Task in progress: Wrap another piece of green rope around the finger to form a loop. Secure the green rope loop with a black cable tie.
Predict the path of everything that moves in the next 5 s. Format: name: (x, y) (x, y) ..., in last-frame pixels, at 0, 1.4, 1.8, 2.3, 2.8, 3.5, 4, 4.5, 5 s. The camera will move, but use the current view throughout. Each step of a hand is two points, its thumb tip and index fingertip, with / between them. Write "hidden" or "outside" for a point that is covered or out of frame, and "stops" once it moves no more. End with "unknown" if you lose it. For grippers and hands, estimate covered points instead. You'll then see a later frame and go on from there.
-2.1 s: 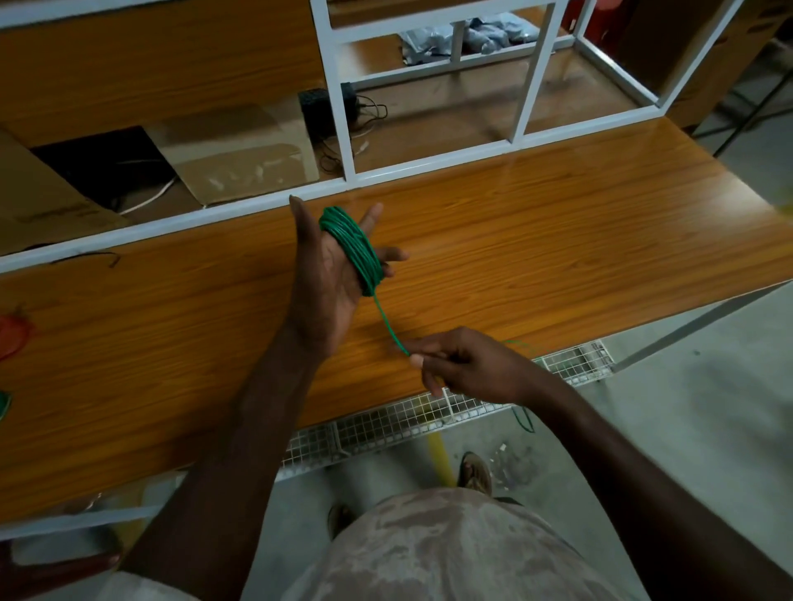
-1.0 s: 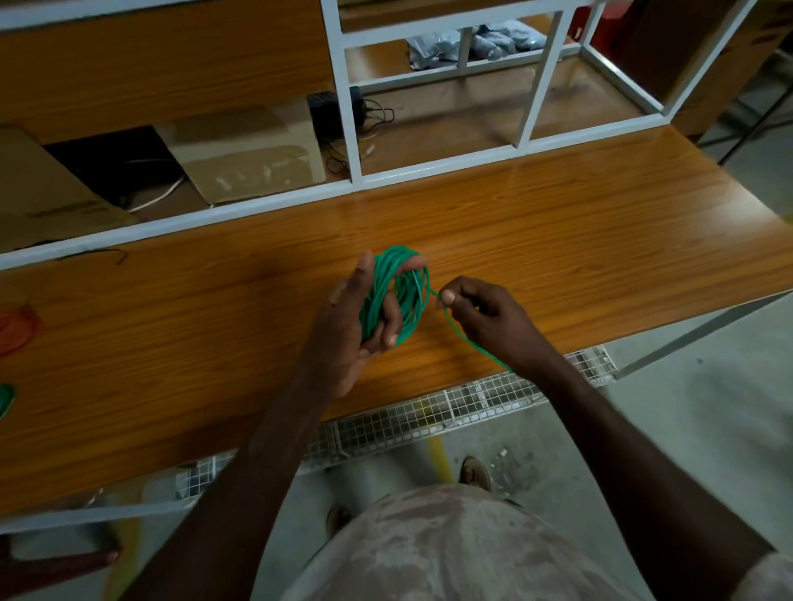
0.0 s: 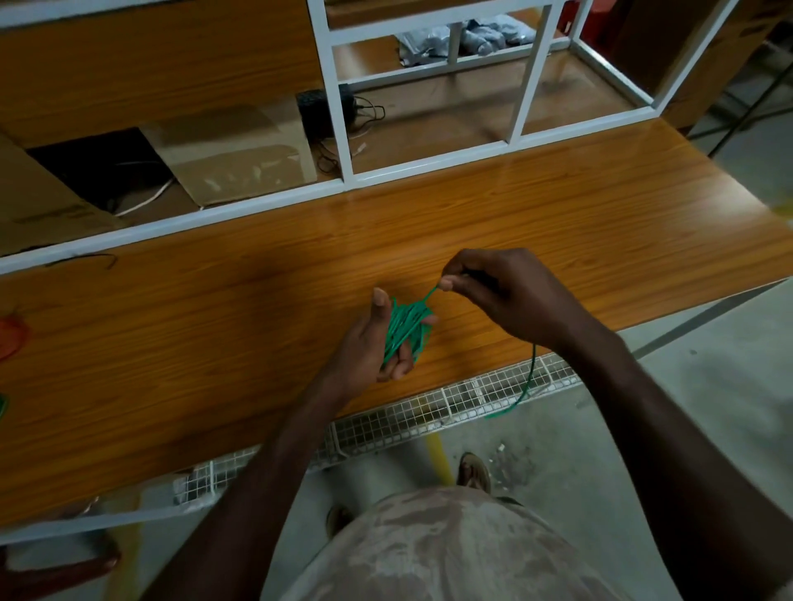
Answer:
green rope coil: (406, 328) (396, 330) (416, 347) (416, 303) (379, 306) (68, 345) (23, 330) (18, 314) (9, 318)
black cable tie: (89, 255) (89, 255) (89, 255) (89, 255) (89, 255) (89, 255) (89, 255) (83, 256) (55, 250)
left hand: (375, 288)/(437, 338) (382, 283)/(397, 362) (382, 276)/(432, 355) (388, 255)/(404, 295) (351, 288)/(356, 285) (24, 331)/(44, 341) outside outside outside
right hand: (447, 278)/(446, 283) (416, 321)/(418, 321) (428, 328)/(436, 335) (425, 272)/(426, 277) (386, 269)/(392, 271) (69, 309)/(84, 317) (96, 269)/(98, 273) (114, 260)/(104, 255) (72, 237)/(77, 242)

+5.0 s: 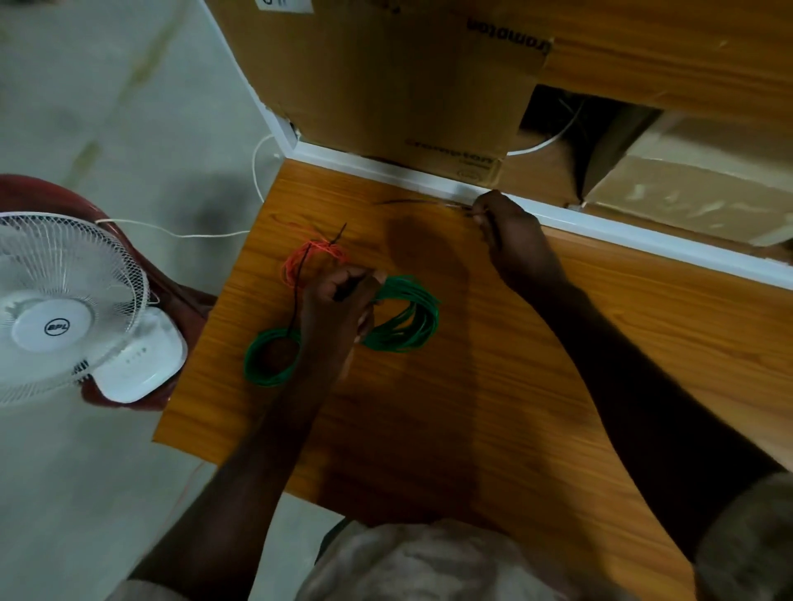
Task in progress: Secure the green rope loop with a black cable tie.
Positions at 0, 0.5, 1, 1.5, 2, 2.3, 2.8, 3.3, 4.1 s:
green rope coil: (399, 313) (407, 333) (494, 420) (550, 480) (543, 470) (524, 424) (537, 428) (559, 442) (570, 454)
black cable tie: (430, 201) (508, 298) (532, 354) (499, 420) (520, 459) (507, 424) (526, 417) (581, 370) (595, 378)
left hand: (378, 276)/(380, 290) (388, 284)/(384, 296) (483, 359)/(471, 376) (554, 419)/(549, 419) (550, 412)/(530, 417) (525, 370)/(519, 333) (537, 373)/(537, 357) (569, 381)/(568, 369) (586, 390)/(595, 384)
right hand: (480, 215)/(476, 219) (557, 313)/(547, 309) (568, 380)/(555, 374) (587, 388)/(568, 389) (568, 396)/(556, 389) (599, 475)/(585, 443) (570, 502)/(553, 481) (619, 424)/(609, 429) (633, 424)/(624, 438)

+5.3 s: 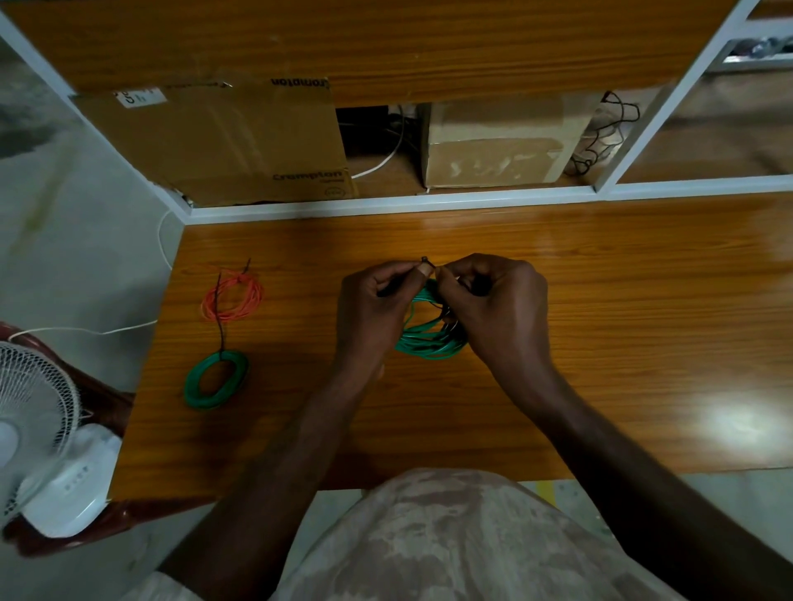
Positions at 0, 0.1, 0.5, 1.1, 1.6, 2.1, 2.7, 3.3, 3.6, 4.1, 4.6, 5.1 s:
green rope coil: (431, 323) (430, 323) (430, 320) (431, 314) (428, 311) (430, 312) (426, 335) (427, 351) (413, 358) (336, 414) (208, 455) (212, 450)
black cable tie: (431, 265) (430, 265) (432, 262) (436, 258) (432, 254) (435, 257) (446, 275) (437, 286) (416, 294) (317, 328) (203, 410) (211, 388)
left hand: (419, 268)/(425, 262) (420, 269)/(425, 263) (422, 266)/(425, 259) (427, 265)/(430, 262) (423, 259)/(427, 257) (427, 262)/(430, 257) (431, 295)/(438, 289) (428, 315)/(420, 324) (411, 320)/(408, 328) (319, 380)/(319, 366) (181, 441)/(196, 420) (178, 434)/(185, 424)
right hand: (444, 268)/(442, 279) (444, 267)/(441, 278) (445, 264)/(442, 274) (450, 258)/(443, 267) (446, 259)/(440, 267) (446, 257)/(439, 262) (459, 246)/(452, 246) (454, 223)/(447, 220) (424, 223)/(416, 231) (354, 396)/(353, 317) (222, 433)/(232, 444) (225, 420)/(238, 430)

